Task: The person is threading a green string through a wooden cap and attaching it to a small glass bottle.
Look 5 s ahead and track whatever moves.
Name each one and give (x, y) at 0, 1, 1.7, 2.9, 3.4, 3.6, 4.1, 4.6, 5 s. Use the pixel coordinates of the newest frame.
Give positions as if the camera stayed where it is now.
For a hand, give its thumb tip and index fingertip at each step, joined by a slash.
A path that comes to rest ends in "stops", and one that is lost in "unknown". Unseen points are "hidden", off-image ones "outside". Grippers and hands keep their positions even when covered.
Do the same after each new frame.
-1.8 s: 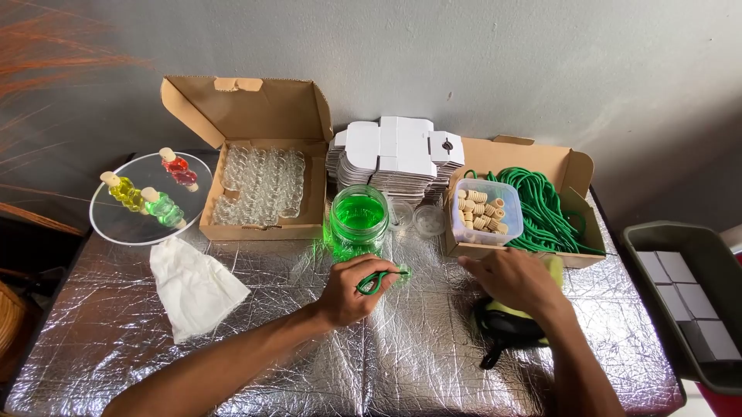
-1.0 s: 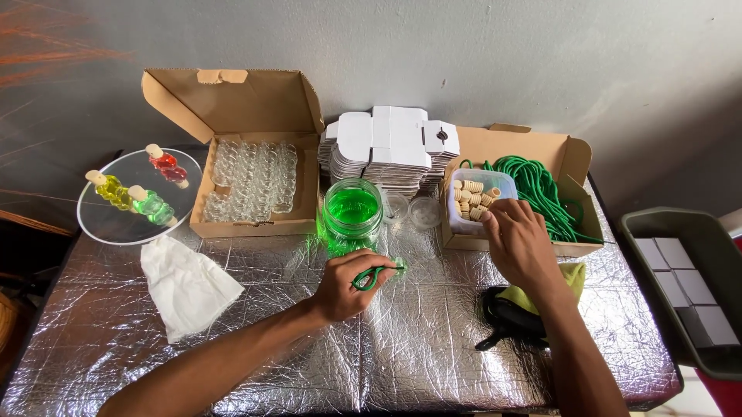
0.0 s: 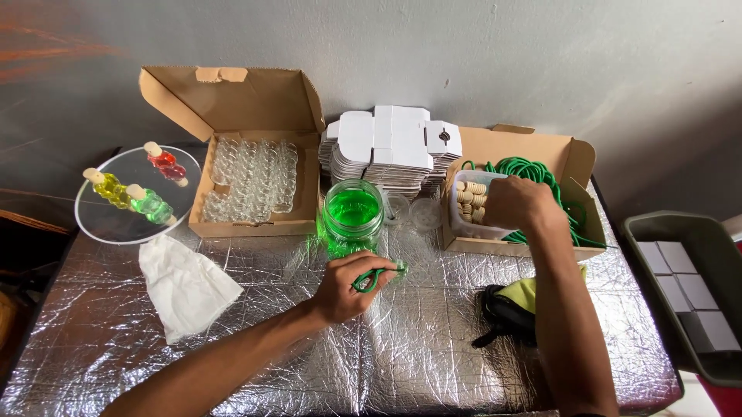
right hand: (480, 214)/(493, 210) (480, 220)/(495, 212) (472, 221)/(488, 226) (474, 222)/(477, 216) (469, 217)/(479, 227) (471, 216)/(480, 226) (472, 208)/(476, 222) (474, 218)/(478, 212) (483, 212)/(480, 210)

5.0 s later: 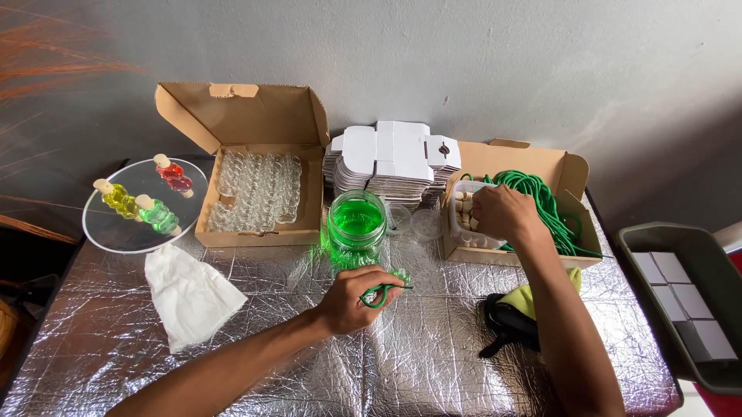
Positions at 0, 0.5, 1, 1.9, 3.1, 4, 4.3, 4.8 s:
right hand: (483, 222)/(480, 220) (485, 222)/(489, 217) (471, 218)/(474, 208) (467, 228)/(474, 205) (480, 216)/(487, 232) (472, 221)/(492, 233) stops

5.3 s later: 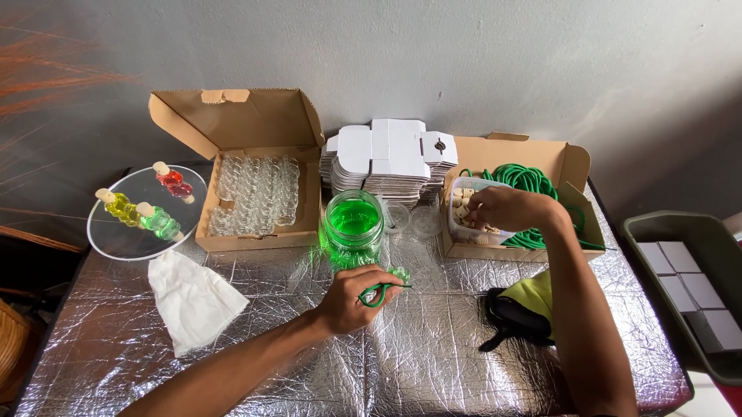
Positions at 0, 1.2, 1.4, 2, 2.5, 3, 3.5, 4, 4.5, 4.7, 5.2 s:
right hand: (479, 213)/(472, 224) (480, 228)/(470, 223) (480, 225)/(470, 223) (486, 211)/(488, 200) (482, 206)/(480, 206) (498, 206)/(491, 206) (501, 207)/(487, 205) (503, 208)/(497, 208) (499, 202)/(491, 203) (497, 202)/(490, 203) (498, 207)/(493, 208)

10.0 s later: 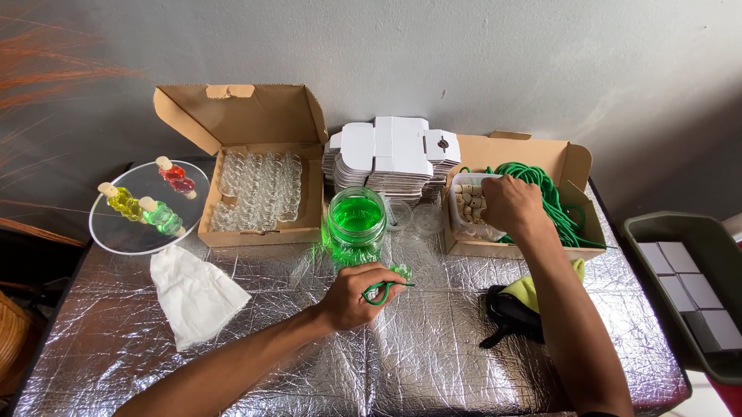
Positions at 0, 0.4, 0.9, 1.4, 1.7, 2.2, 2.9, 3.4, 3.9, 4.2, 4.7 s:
right hand: (490, 214)/(493, 208) (488, 215)/(492, 209) (492, 199)/(487, 199) (490, 190)/(477, 185) (491, 180)/(476, 177) (492, 183)/(471, 180) (491, 178)/(477, 179) (488, 178)/(472, 175) (484, 188)/(471, 180) (480, 199)/(472, 192) (482, 205)/(476, 196)

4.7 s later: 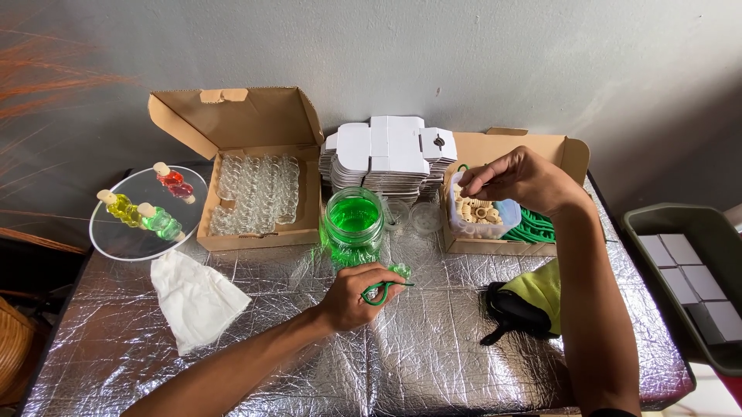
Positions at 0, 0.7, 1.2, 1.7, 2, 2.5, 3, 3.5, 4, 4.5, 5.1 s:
short green string: (377, 293) (376, 283) (367, 327) stops
small wooden cap: hidden (438, 211) (406, 266) (399, 267) (396, 269) (393, 266) (394, 259) (393, 252) stops
left hand: (402, 286)/(404, 283) (387, 274)/(393, 277) (395, 281)/(396, 283) (390, 277)/(397, 273) (392, 276)/(397, 275) (386, 276)/(394, 269) (384, 267)/(392, 260) stops
right hand: (478, 202)/(470, 193) (448, 221)/(425, 205) (410, 281)/(395, 265) (404, 280)/(392, 263) (400, 283)/(393, 269) (400, 279)/(389, 263) (398, 268)/(389, 260) (400, 257)/(388, 251) (393, 259)/(380, 256) stops

